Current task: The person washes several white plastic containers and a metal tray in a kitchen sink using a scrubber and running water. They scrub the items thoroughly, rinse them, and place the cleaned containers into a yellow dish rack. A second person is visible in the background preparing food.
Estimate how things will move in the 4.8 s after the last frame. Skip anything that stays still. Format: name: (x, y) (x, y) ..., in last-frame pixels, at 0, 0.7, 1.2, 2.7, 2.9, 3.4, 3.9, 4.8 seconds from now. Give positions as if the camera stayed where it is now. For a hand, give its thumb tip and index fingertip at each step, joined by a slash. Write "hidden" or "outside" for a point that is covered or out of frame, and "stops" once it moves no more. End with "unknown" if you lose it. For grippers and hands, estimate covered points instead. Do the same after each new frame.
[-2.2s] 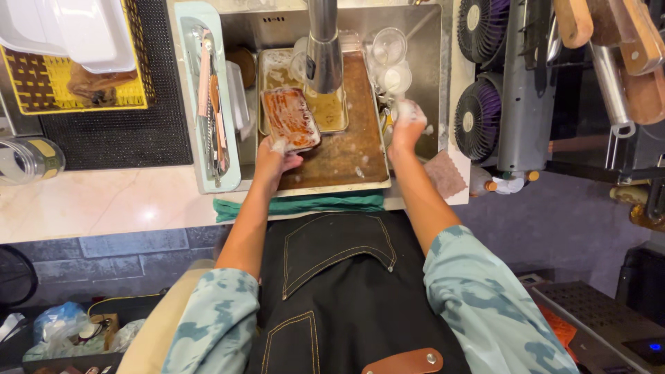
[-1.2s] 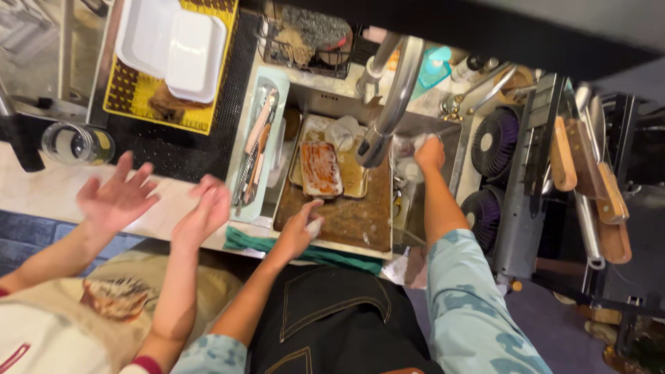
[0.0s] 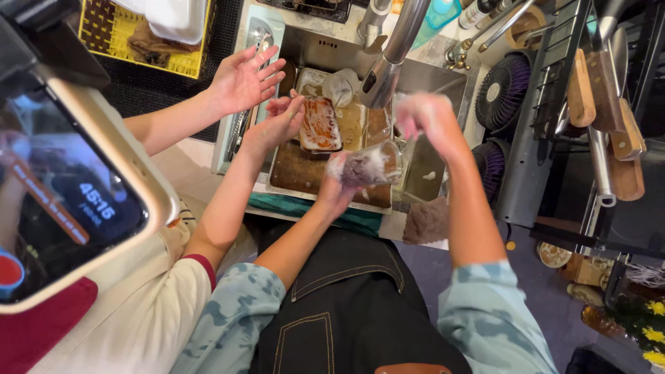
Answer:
clear plastic cup: (372, 165) (371, 167) (388, 177) (382, 151) (394, 148) (390, 151) (385, 175) (357, 139)
purple mesh scrubber: (359, 168) (366, 168) (377, 178) (400, 144) (387, 173) (386, 192) (389, 165) (407, 146)
left hand: (342, 155)/(349, 157) (345, 154)/(351, 154) (372, 179)/(372, 168) (370, 142)/(370, 127) (379, 149)/(373, 127) (381, 163)/(367, 136) (376, 147)/(377, 160) (337, 132)/(345, 139)
right hand: (412, 105)/(400, 110) (407, 151)/(399, 153) (387, 177)/(368, 166) (399, 159)/(402, 142) (374, 183)/(376, 178) (407, 172)/(400, 155) (396, 149)/(379, 148) (414, 138)/(408, 136)

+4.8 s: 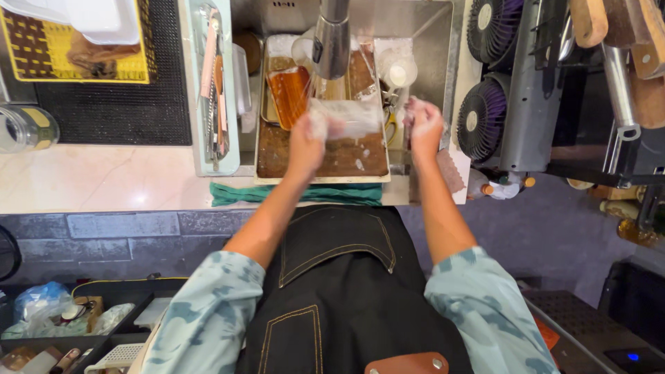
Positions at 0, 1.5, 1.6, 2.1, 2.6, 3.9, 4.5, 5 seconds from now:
translucent plastic cup: (398, 72) (362, 74) (336, 82) (328, 72) (350, 91) (360, 85) (355, 70) (368, 85)
purple mesh scrubber: (412, 112) (385, 115) (371, 123) (387, 130) (403, 128) (425, 130) (411, 143) (416, 131)
left hand: (324, 113)/(335, 119) (345, 118)/(330, 82) (347, 116)/(325, 75) (352, 95)/(329, 61) (357, 116)/(336, 83) (372, 114)/(353, 81) (369, 89)/(345, 53) (360, 112)/(347, 72)
right hand: (418, 102)/(412, 101) (383, 93)/(384, 93) (369, 99)/(368, 101) (393, 109)/(390, 99) (405, 131)/(417, 109) (433, 128)/(422, 119) (428, 138)/(412, 127) (430, 134)/(419, 116)

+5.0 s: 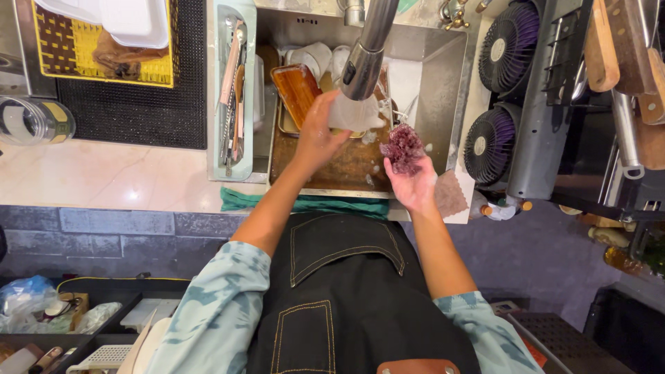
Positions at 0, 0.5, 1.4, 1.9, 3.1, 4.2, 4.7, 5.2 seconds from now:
translucent plastic cup: (355, 112) (399, 123) (385, 148) (385, 163) (374, 149) (377, 148) (366, 149) (361, 131)
purple mesh scrubber: (403, 149) (434, 144) (414, 152) (367, 159) (357, 145) (366, 148) (384, 157) (376, 123)
left hand: (350, 130)/(338, 93) (389, 120)/(398, 131) (366, 128)/(376, 130) (372, 132)/(371, 134) (358, 117)/(358, 124) (354, 120)/(357, 125) (346, 123)/(350, 121) (355, 129)/(345, 119)
right hand: (417, 152)/(406, 135) (435, 148)/(441, 137) (412, 161)/(412, 152) (382, 161)/(368, 141) (369, 158)/(359, 145) (372, 162)/(368, 131) (394, 130)/(366, 135) (366, 127)/(377, 114)

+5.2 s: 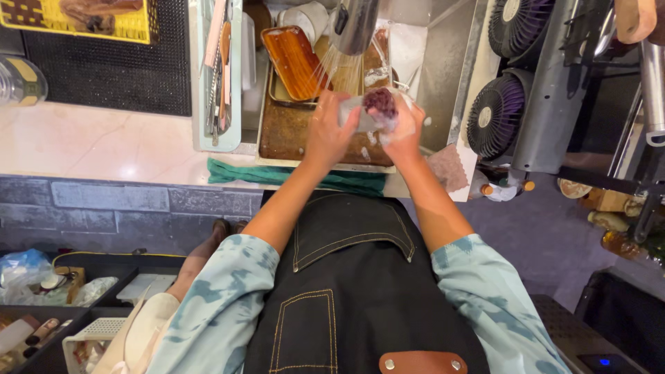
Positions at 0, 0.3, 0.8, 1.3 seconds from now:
translucent plastic cup: (364, 112) (343, 75) (341, 58) (366, 47)
purple mesh scrubber: (380, 104) (422, 90) hidden hidden
left hand: (358, 110)/(347, 99) (336, 84)/(330, 61) (332, 94)/(338, 69) (352, 104)/(353, 77)
right hand: (370, 107)/(382, 95) (441, 78)/(430, 81) (399, 100)/(402, 99) (401, 98)/(409, 105)

